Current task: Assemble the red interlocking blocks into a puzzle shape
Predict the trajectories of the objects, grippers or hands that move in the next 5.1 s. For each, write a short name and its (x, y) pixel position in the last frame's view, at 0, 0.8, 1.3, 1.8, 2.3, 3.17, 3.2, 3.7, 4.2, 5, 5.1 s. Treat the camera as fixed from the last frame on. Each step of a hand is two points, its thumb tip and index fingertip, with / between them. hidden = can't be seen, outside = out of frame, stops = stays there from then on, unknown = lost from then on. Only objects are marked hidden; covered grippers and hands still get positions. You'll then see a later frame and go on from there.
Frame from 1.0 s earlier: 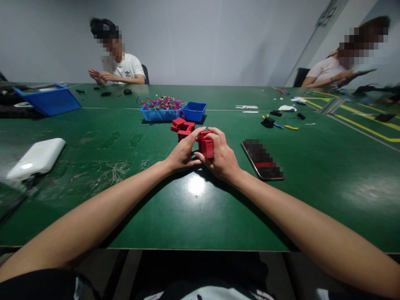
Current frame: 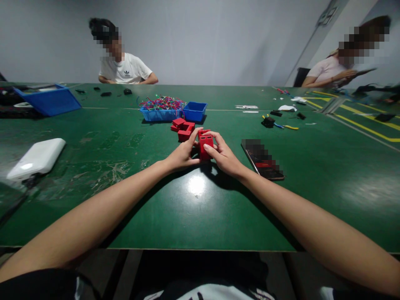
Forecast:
left hand: (206, 162)/(205, 129) (203, 140)/(204, 132) (208, 143)/(200, 135) (208, 143)/(200, 136) (209, 143)/(201, 136) (208, 142)/(201, 136) stops

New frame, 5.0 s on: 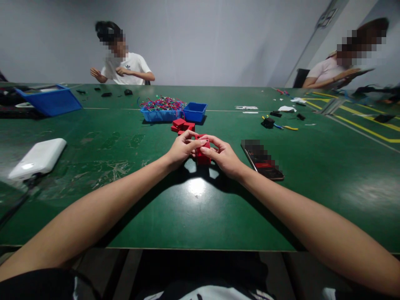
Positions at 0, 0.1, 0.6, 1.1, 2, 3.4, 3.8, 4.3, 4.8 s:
red interlocking block assembly: (202, 149) (203, 149) (203, 149) (203, 153) (203, 154) (214, 144) (214, 142) (221, 137) (226, 133)
left hand: (207, 142)/(199, 138) (207, 142)/(199, 138) (208, 142)/(199, 139) (207, 139)/(200, 142) (206, 140)/(200, 144) (207, 162)/(210, 157) stops
right hand: (200, 150)/(198, 140) (200, 150)/(199, 139) (201, 149)/(199, 139) (203, 144)/(200, 140) (197, 157)/(197, 141) (209, 152)/(210, 142) (212, 150)/(209, 139) (220, 145)/(218, 136) (210, 151)/(207, 146)

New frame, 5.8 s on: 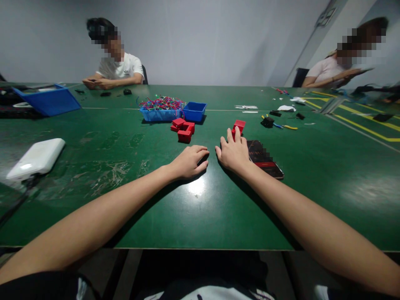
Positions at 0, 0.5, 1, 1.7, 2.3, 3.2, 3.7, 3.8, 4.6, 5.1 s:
red interlocking block assembly: (186, 133) (186, 133) (186, 133) (190, 132) (205, 146) (205, 145) (205, 143) (210, 145) (209, 147) (207, 148)
left hand: (207, 163)/(210, 154) (207, 163)/(211, 155) (200, 151)/(203, 139) (196, 151)/(198, 137) (204, 158)/(202, 150) (207, 154)/(210, 148) (203, 156)/(205, 150) (202, 157)/(207, 152) (205, 149)/(203, 152) (203, 148)/(203, 151)
right hand: (216, 147)/(223, 140) (210, 153)/(206, 150) (210, 153)/(206, 150) (210, 152)/(206, 148) (214, 155)/(206, 138) (211, 143)/(207, 152) (210, 143)/(207, 153) (210, 143)/(207, 152) (206, 143)/(202, 148) (205, 144)/(202, 153)

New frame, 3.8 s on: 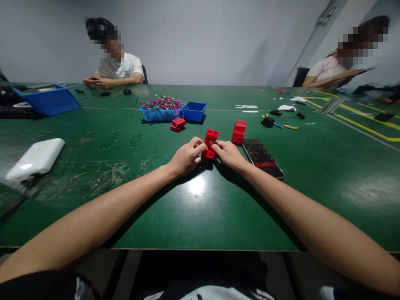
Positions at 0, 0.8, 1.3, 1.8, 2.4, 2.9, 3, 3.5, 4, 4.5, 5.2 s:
left hand: (202, 157)/(206, 152) (205, 150)/(203, 153) (203, 149)/(203, 152) (203, 149)/(204, 150) (202, 145)/(200, 154) stops

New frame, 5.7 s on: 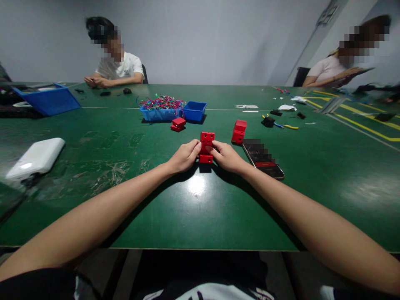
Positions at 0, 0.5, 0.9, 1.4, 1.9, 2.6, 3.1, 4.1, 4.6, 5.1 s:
left hand: (202, 145)/(202, 152) (213, 164)/(209, 145) (205, 161)/(207, 147) (204, 158)/(204, 143) (205, 146)/(194, 134) (204, 150)/(204, 126) (211, 161)/(211, 142) (201, 139)/(199, 133) (202, 148)/(200, 134) (198, 151)/(198, 140)
right hand: (206, 148)/(202, 149) (206, 146)/(204, 149) (204, 148)/(208, 136) (208, 145)/(210, 136) (206, 146)/(208, 141) (205, 155)/(210, 142) (204, 157)/(207, 144) (204, 156)/(209, 139) (207, 153)/(212, 138) (208, 154)/(208, 141)

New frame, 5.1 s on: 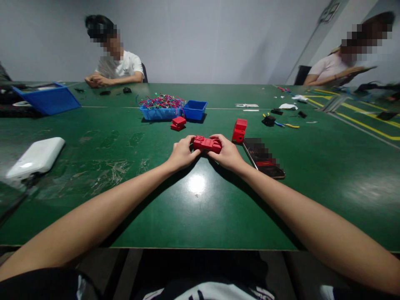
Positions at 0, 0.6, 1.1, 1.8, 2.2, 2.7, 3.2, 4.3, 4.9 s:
red interlocking block assembly: (207, 144) (208, 145) (213, 151) (209, 148) (208, 147) (210, 145) (209, 146) (207, 140) (205, 148)
left hand: (199, 151)/(199, 139) (200, 151)/(203, 141) (209, 156)/(212, 143) (213, 156)/(204, 148) (207, 155)/(201, 151) (203, 155)/(203, 141) (205, 159)/(204, 147) (204, 156)/(205, 148) (199, 155)/(202, 142)
right hand: (209, 153)/(208, 140) (211, 154)/(210, 138) (207, 156)/(206, 144) (209, 153)/(209, 139) (210, 153)/(209, 137) (215, 152)/(211, 132) (214, 149)/(214, 131) (204, 147)/(208, 134) (206, 154)/(202, 140)

